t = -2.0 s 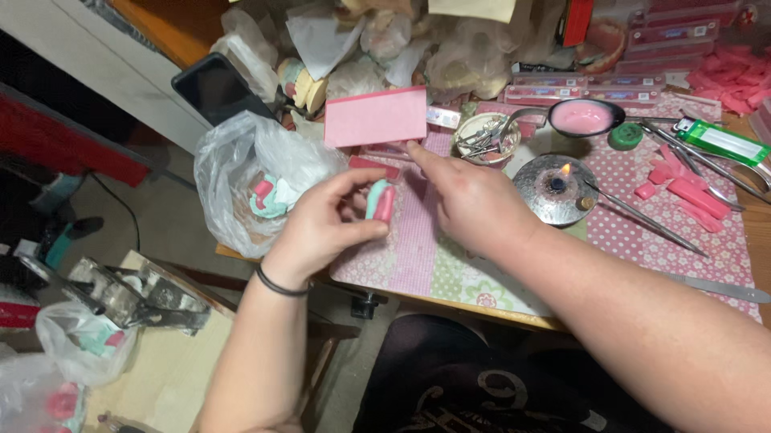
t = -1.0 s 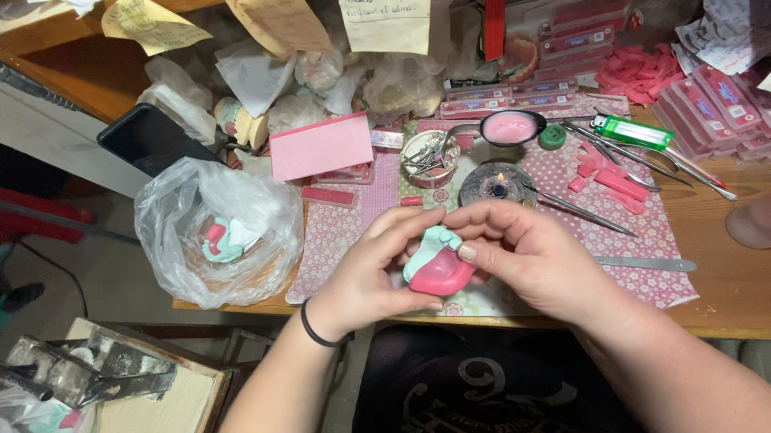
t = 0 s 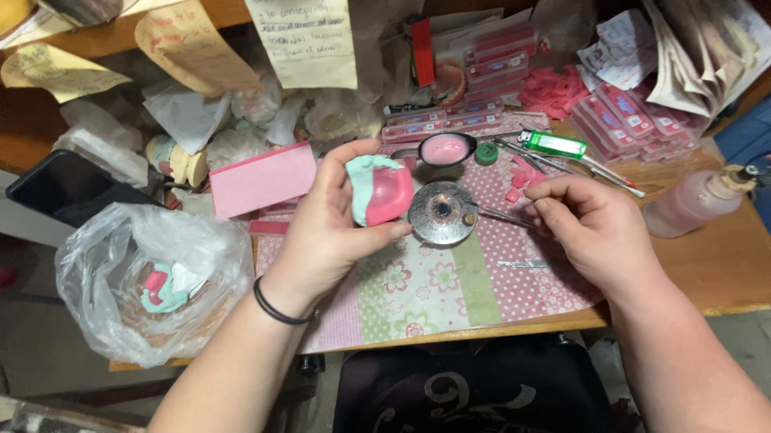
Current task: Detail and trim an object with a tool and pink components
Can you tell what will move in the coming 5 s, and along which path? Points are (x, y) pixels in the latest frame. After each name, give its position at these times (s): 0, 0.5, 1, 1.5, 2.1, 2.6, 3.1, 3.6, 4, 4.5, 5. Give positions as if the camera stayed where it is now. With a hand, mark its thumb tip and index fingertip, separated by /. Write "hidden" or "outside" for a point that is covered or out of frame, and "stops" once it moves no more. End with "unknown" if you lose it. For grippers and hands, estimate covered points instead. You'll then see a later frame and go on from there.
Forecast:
green dental cast with pink wax rim: (381, 190) (386, 179) (384, 182) (381, 183) (377, 181) (372, 173) (359, 164) (356, 161) (360, 163) (357, 167) (376, 188)
metal wax spatula: (512, 219) (512, 219) (512, 219) (512, 219) (507, 219) (533, 189) (541, 158) (525, 184) (509, 186) (500, 201) (516, 204)
bent spoon of pink wax: (445, 149) (445, 149) (445, 149) (445, 149) (445, 149) (445, 149) (445, 149) (443, 175) stops
left hand: (409, 232)/(379, 150) (413, 209)/(381, 140) (408, 213)/(380, 145) (404, 214)/(378, 146) (401, 213)/(373, 145) (394, 210)/(363, 137) (380, 199)/(351, 134) (378, 195)/(346, 131) (380, 198)/(351, 132) (384, 197)/(347, 137) (384, 222)/(382, 153)
right hand: (539, 200)/(531, 195) (550, 185)/(556, 165) (536, 181)/(528, 176) (526, 202)/(538, 227) (523, 211)/(531, 218) (530, 228)/(516, 192) (527, 162)/(526, 150) (509, 192)/(516, 186) (460, 244)/(498, 199) (501, 195)/(486, 193) (520, 209)/(507, 193)

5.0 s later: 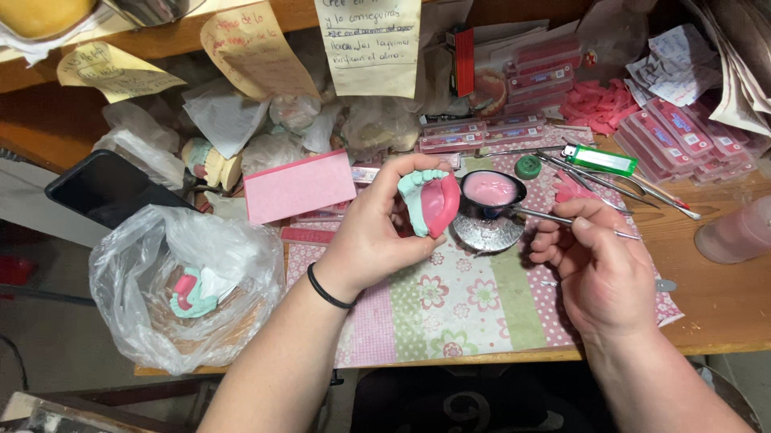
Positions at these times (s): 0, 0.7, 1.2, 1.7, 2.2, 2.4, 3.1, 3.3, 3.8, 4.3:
green dental cast with pink wax rim: (429, 202) (434, 201) (424, 190) (417, 191) (413, 185) (413, 186) (411, 186) (412, 187) (421, 193) (426, 197)
left hand: (435, 237)/(438, 165) (445, 242)/(443, 162) (446, 232)/(425, 141) (441, 228)/(426, 134) (441, 223)/(420, 136) (444, 224)/(423, 138) (440, 213)/(421, 137) (434, 217)/(419, 137) (434, 223)/(426, 146) (439, 222)/(434, 154)
right hand: (575, 229)/(560, 212) (581, 216)/(562, 213) (581, 216)/(565, 213) (569, 215)/(564, 214) (582, 210)/(566, 211) (582, 209)/(566, 210) (598, 205)/(564, 210) (597, 206)/(562, 209) (592, 207)/(564, 210) (587, 208)/(570, 215)

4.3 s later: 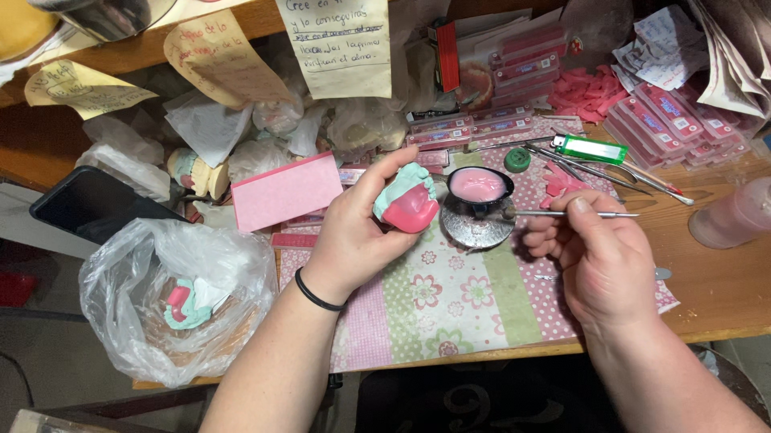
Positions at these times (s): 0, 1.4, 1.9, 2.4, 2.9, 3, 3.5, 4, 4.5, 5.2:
green dental cast with pink wax rim: (407, 198) (417, 210) (418, 212) (428, 234) (428, 237) (428, 238) (416, 226) (408, 217) (420, 236) (408, 213)
metal wax spatula: (566, 214) (564, 201) (564, 196) (523, 230) (528, 232) (532, 232) (573, 185) (565, 192) (521, 228) (567, 186)
left hand: (422, 223)/(413, 154) (432, 226)/(433, 164) (434, 227)/(436, 168) (425, 249)/(453, 193) (438, 246)/(455, 197) (441, 246)/(454, 198) (423, 250)/(429, 188) (399, 256)/(425, 183) (426, 242)/(431, 200) (427, 259)/(408, 181)
right hand: (573, 200)/(557, 207) (580, 191)/(566, 196) (591, 188)/(570, 191) (533, 219)/(517, 221) (537, 225)/(525, 225) (539, 225)/(529, 225) (593, 169)/(554, 175) (584, 175)/(554, 181) (535, 224)/(511, 224) (586, 169)/(553, 175)

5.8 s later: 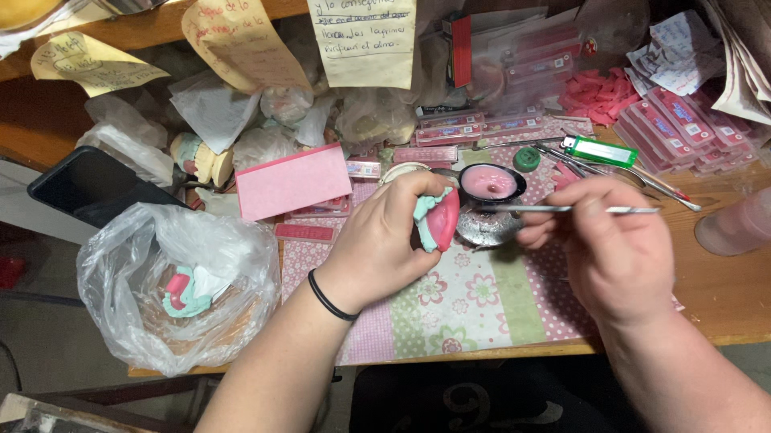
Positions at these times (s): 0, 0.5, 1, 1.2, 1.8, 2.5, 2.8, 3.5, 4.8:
green dental cast with pink wax rim: (437, 219) (439, 223) (423, 203) (422, 204) (437, 212) stops
metal wax spatula: (563, 209) (536, 236) (582, 193) (579, 194) (542, 226) (531, 241) (530, 246) (600, 211) (529, 236)
left hand: (434, 239)/(437, 186) (436, 233)/(440, 196) (451, 250)/(413, 173) (441, 242)/(414, 173) (438, 235)/(433, 187) (433, 237)/(438, 192) (433, 236)/(439, 190) (430, 246)/(428, 178) (424, 247)/(439, 178)
right hand: (582, 200)/(559, 200) (543, 243)/(520, 234) (609, 176)/(581, 184) (605, 180)/(575, 185) (556, 221)/(533, 221) (535, 248)/(514, 242) (532, 250)/(511, 242) (591, 207)/(565, 194) (528, 239)/(508, 233)

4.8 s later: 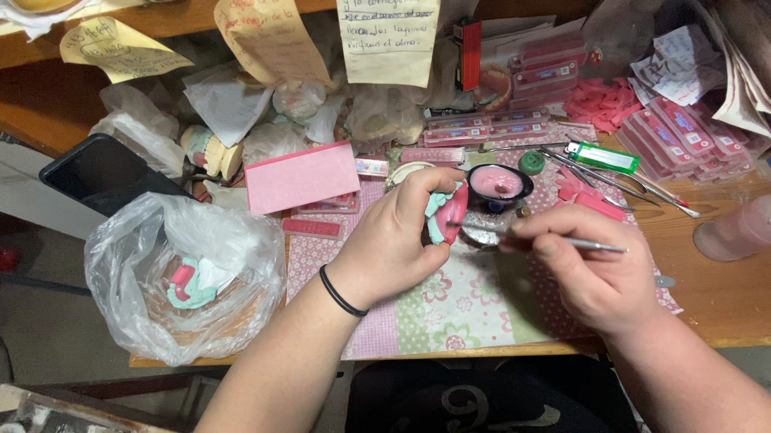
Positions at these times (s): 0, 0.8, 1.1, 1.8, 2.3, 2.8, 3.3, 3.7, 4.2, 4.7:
green dental cast with pink wax rim: (447, 213) (446, 204) (437, 194) (435, 196) (435, 196) (436, 195) (430, 185) (413, 175) (408, 170) (405, 176)
metal wax spatula: (540, 236) (651, 190) (626, 185) (587, 163) (618, 160) (553, 200) (614, 209) (582, 225) (575, 232) (578, 232)
bent spoon of pink wax: (496, 183) (496, 183) (496, 183) (497, 183) (495, 162) stops
left hand: (435, 244)/(454, 177) (446, 242)/(451, 173) (446, 232)/(436, 164) (443, 234)/(435, 165) (443, 232)/(434, 163) (444, 232)/(436, 161) (440, 222)/(426, 152) (436, 215)/(402, 123) (431, 208)/(396, 128) (439, 224)/(395, 141)
right hand: (540, 239)/(519, 232) (672, 180)/(643, 181) (573, 190)/(593, 182) (539, 190)/(571, 172) (604, 171)/(593, 158) (552, 233)/(548, 201) (598, 211)/(603, 208) (598, 218)/(573, 215) (585, 229)/(572, 225) (587, 228)/(573, 224)

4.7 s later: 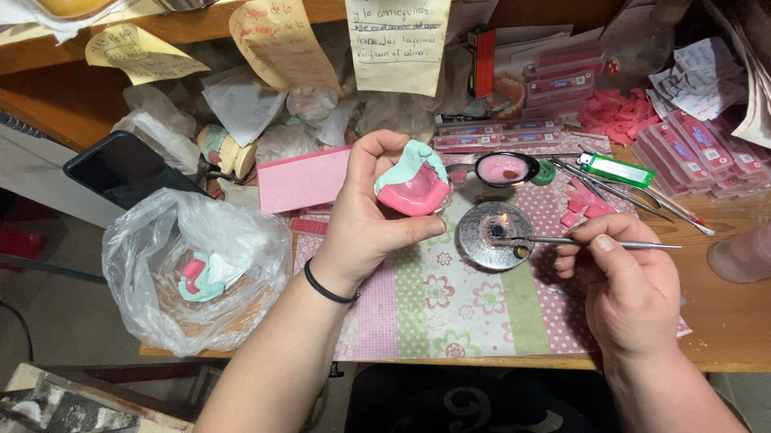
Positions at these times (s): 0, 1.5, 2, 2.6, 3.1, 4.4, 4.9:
green dental cast with pink wax rim: (412, 180) (403, 230) (414, 236) (417, 242) (417, 233) (466, 238) (462, 239)
metal wax spatula: (587, 243) (584, 240) (585, 238) (587, 237) (586, 239) (589, 189) (559, 239)
left hand: (444, 229)/(404, 146) (427, 263)/(403, 212) (432, 272)/(403, 216) (427, 282)/(391, 217) (412, 256)/(411, 189) (469, 270)/(467, 203) (462, 270)/(463, 205)
right hand: (596, 239)/(582, 235) (594, 241)/(578, 233) (593, 237)/(574, 226) (594, 231)/(575, 228) (592, 232)/(570, 228) (601, 185)/(588, 181) (574, 245)/(555, 231)

